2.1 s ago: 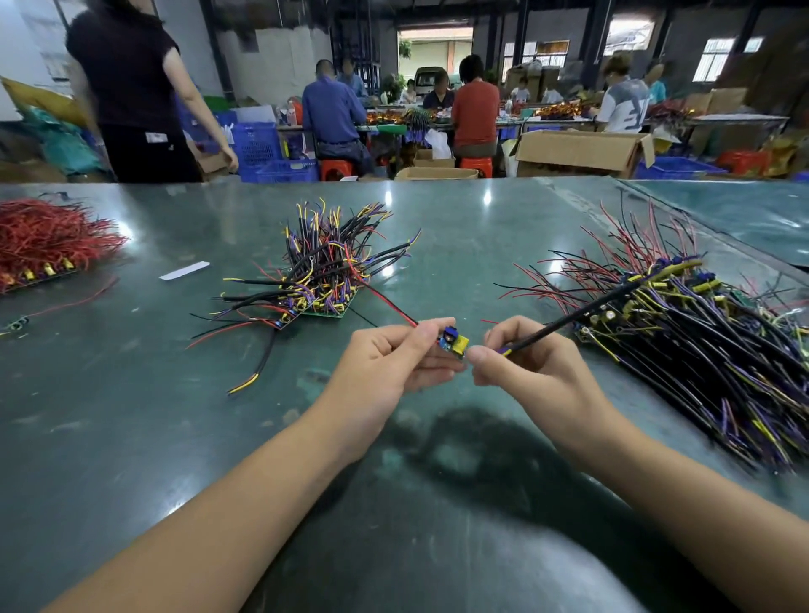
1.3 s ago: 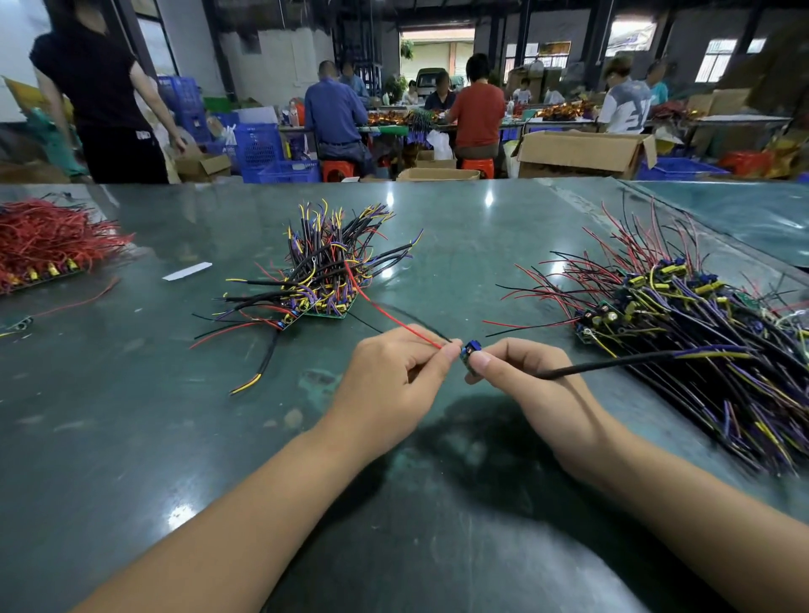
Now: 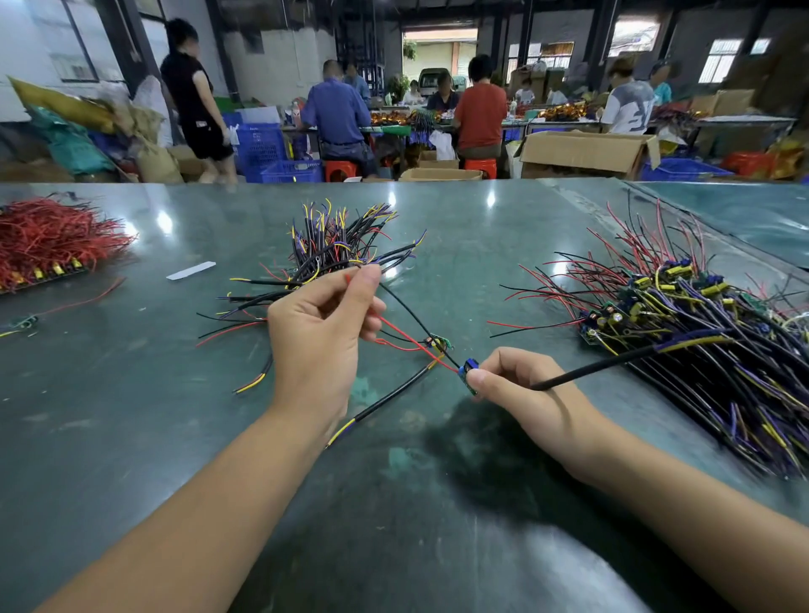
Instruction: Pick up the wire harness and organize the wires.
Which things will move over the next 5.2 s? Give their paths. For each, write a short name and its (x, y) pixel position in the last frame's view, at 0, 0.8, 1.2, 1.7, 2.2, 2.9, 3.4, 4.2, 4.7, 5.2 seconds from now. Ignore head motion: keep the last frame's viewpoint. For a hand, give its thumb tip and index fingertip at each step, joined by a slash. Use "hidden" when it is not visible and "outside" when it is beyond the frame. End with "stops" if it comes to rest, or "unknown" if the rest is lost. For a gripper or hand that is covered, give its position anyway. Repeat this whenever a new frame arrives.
wire harness with small circuit board: (470, 372) (465, 358) (450, 345) (457, 349) (464, 360) (454, 372) (427, 351) (423, 332) (415, 340) (431, 339)
left hand: (369, 265)/(383, 278) (461, 343)/(474, 345) (445, 330)/(455, 332) (455, 338)/(461, 332) (470, 341)/(469, 342) (468, 351)/(474, 357) (449, 352)/(451, 343) (441, 328)/(448, 319) (430, 336)/(430, 327) (449, 345)/(447, 317)
right hand: (471, 375)/(476, 398) (465, 370)/(469, 347) (481, 344)/(482, 356) (495, 361)/(480, 358) (497, 383)/(479, 362) (489, 368)/(490, 351) (527, 327)/(529, 315) (595, 286)/(560, 295) (529, 312)/(570, 250) (481, 357)/(503, 368)

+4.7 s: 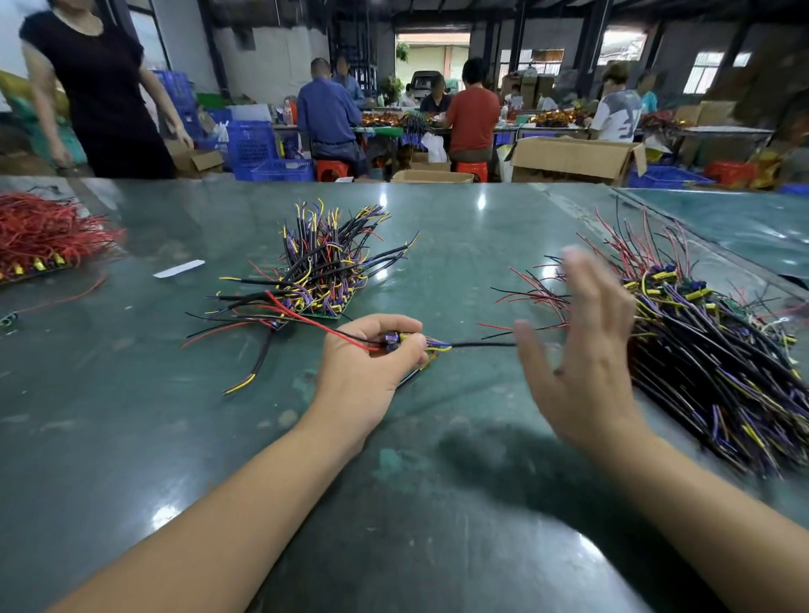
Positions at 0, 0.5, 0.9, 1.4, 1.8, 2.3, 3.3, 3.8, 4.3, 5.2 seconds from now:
wire harness with small circuit board: (407, 341) (424, 340) hidden hidden hidden hidden hidden hidden hidden hidden
wire harness with small circuit board: (423, 360) (423, 360) (423, 360) (430, 356) (460, 370) (480, 338) (457, 353) (458, 360) (466, 361) (449, 370)
left hand: (422, 337)/(423, 328) (442, 347)/(440, 319) (377, 336)/(392, 331) (413, 383)/(439, 359) (445, 377)/(455, 356) (443, 340)/(458, 347) (418, 322)/(458, 346) (337, 292)/(385, 303) (390, 309)/(431, 324) (333, 287)/(370, 293)
right hand: (519, 315)/(560, 255) (473, 358)/(494, 370) (666, 309)/(690, 299) (440, 398)/(422, 351) (469, 386)/(467, 386) (491, 339)/(480, 341) (469, 349)/(469, 396) (470, 355)/(491, 415) (473, 357)/(491, 420) (465, 366)/(482, 425)

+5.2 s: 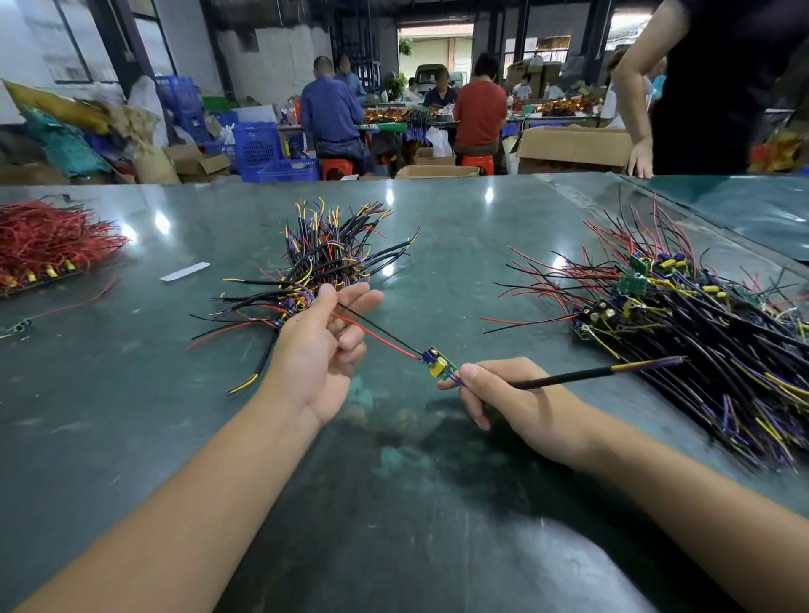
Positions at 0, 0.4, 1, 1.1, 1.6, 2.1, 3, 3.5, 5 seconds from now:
wire harness with small circuit board: (439, 365) (435, 375) (424, 349) (424, 347) (442, 360) (428, 352) (406, 333) (406, 340) hidden
strip of joined circuit boards with wires: (281, 313) (281, 313) (281, 313) (281, 313) (281, 313) (281, 313) (281, 313) (281, 313) (303, 322)
left hand: (331, 285)/(367, 289) (325, 292)/(362, 297) (443, 350)/(446, 346) (442, 346)/(448, 346) (447, 338)/(454, 347) (450, 358)/(448, 348) (427, 337)/(430, 324) (428, 347)/(431, 334) (329, 330)/(319, 316)
right hand: (463, 361)/(482, 420) (457, 374)/(479, 430) (469, 353)/(461, 341) (456, 356)/(465, 357) (485, 361)/(482, 353) (477, 345)/(492, 347) (587, 292)/(561, 294) (471, 353)/(502, 370) (503, 378)/(484, 353)

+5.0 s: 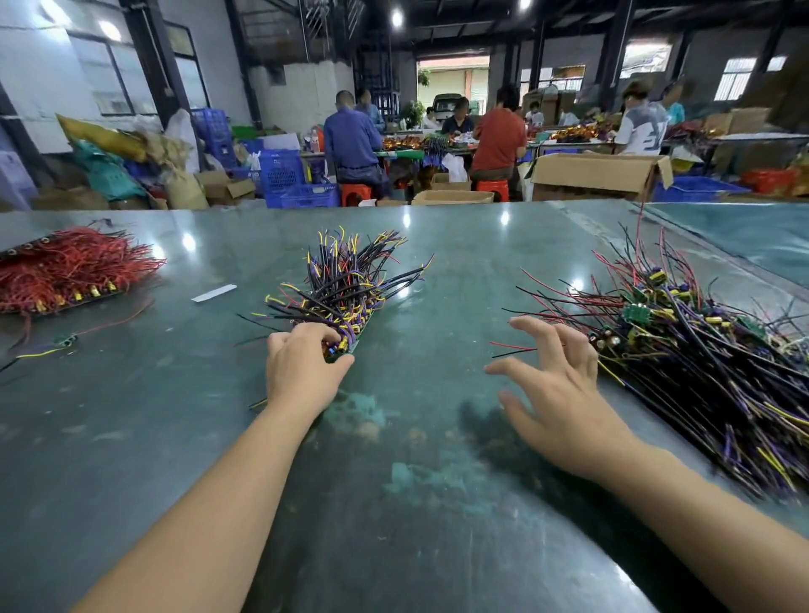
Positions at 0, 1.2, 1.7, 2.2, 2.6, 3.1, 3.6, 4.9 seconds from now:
strip of joined circuit boards with wires: (322, 344) (450, 374) (452, 387) (449, 393) (416, 365) (318, 331) stops
wire harness with small circuit board: (331, 348) (471, 374) (474, 387) (474, 393) (495, 369) (543, 347) (519, 361) (464, 392)
wire harness with small circuit board: (339, 346) (487, 374) (490, 387) (489, 393) (507, 371) (555, 355) (531, 363) (483, 392)
left hand: (346, 351)/(337, 338) (461, 378)/(467, 371) (462, 386)/(482, 371) (463, 392)/(477, 375) (428, 363)/(434, 364) (343, 307)/(354, 314) (336, 322)/(342, 321) (476, 391)/(485, 391)
right hand: (510, 402)/(491, 378) (488, 374)/(478, 357) (489, 379)/(474, 379) (488, 386)/(466, 378) (502, 363)/(488, 361) (542, 338)/(533, 337) (521, 344)/(520, 344) (491, 389)/(475, 388)

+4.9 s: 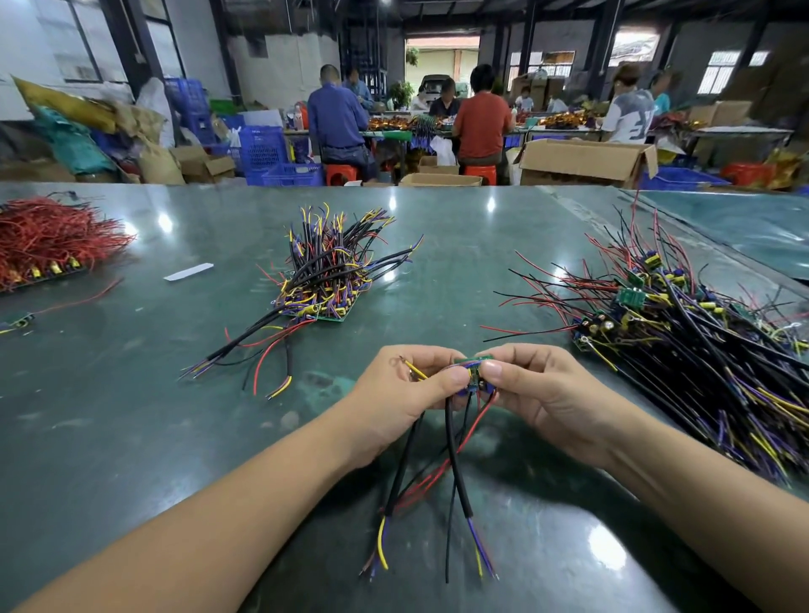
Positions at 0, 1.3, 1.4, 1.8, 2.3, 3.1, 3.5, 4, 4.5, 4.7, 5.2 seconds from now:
wire harness with small circuit board: (458, 377) (388, 337) (371, 317) (401, 311) (482, 388) (397, 330) (449, 366) (431, 362) (450, 349) (459, 343) (455, 354)
wire harness with small circuit board: (482, 375) (500, 366) (481, 370) stops
left hand: (470, 375)/(480, 375) (389, 322)/(394, 329) (369, 300)/(373, 309) (395, 304)/(408, 307) (498, 386)/(500, 398) (405, 315)/(402, 313) (446, 348)/(440, 352) (413, 336)/(415, 326) (338, 296)/(337, 288) (313, 289)/(321, 285) (451, 341)/(466, 361)
right hand: (487, 373)/(469, 372) (482, 363)/(489, 352) (477, 372)/(481, 340) (445, 386)/(435, 345) (502, 330)/(473, 354) (437, 403)/(458, 410) (474, 361)/(450, 351) (462, 376)/(427, 342) (486, 356)/(454, 334) (496, 356)/(464, 331) (481, 363)/(449, 351)

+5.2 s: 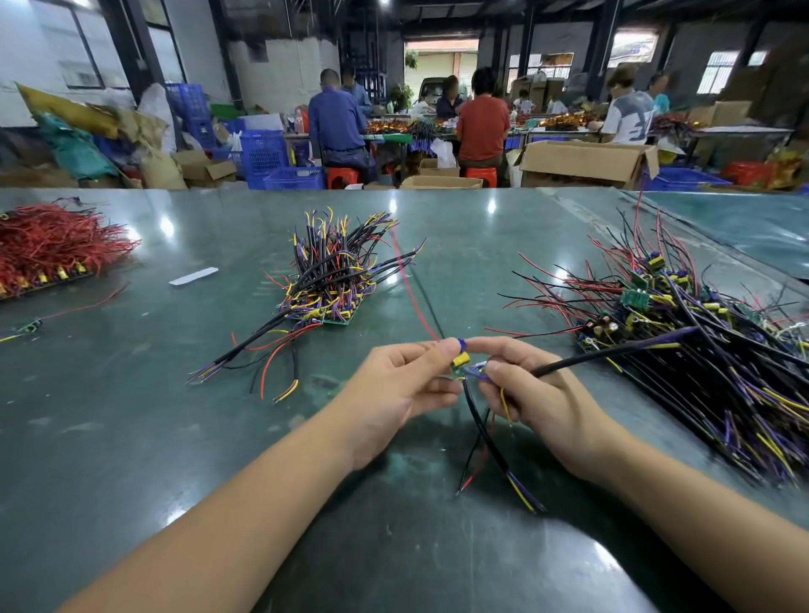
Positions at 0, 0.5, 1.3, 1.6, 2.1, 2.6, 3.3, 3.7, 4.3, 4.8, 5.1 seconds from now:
wire harness with small circuit board: (460, 358) (438, 351) (451, 350) (451, 362) (440, 367) (417, 350) (421, 355) (411, 354) (550, 261) hidden hidden
left hand: (456, 346)/(471, 364) (425, 331)/(450, 341) (462, 355)/(459, 339) (444, 360)/(467, 345) (463, 376)/(467, 361) (440, 354)/(446, 342) (447, 363)/(460, 354) (435, 359)/(446, 345) (445, 361)/(426, 302) (400, 345)/(410, 320) (405, 357)/(423, 342)
right hand: (486, 367)/(454, 354) (473, 362)/(471, 367) (496, 361)/(485, 356) (494, 374)/(482, 356) (492, 382)/(488, 362) (533, 323)/(523, 319) (611, 299)/(600, 332) (592, 299)/(561, 324) (597, 294)/(587, 274) (590, 362)/(529, 331) (490, 392)/(468, 393)

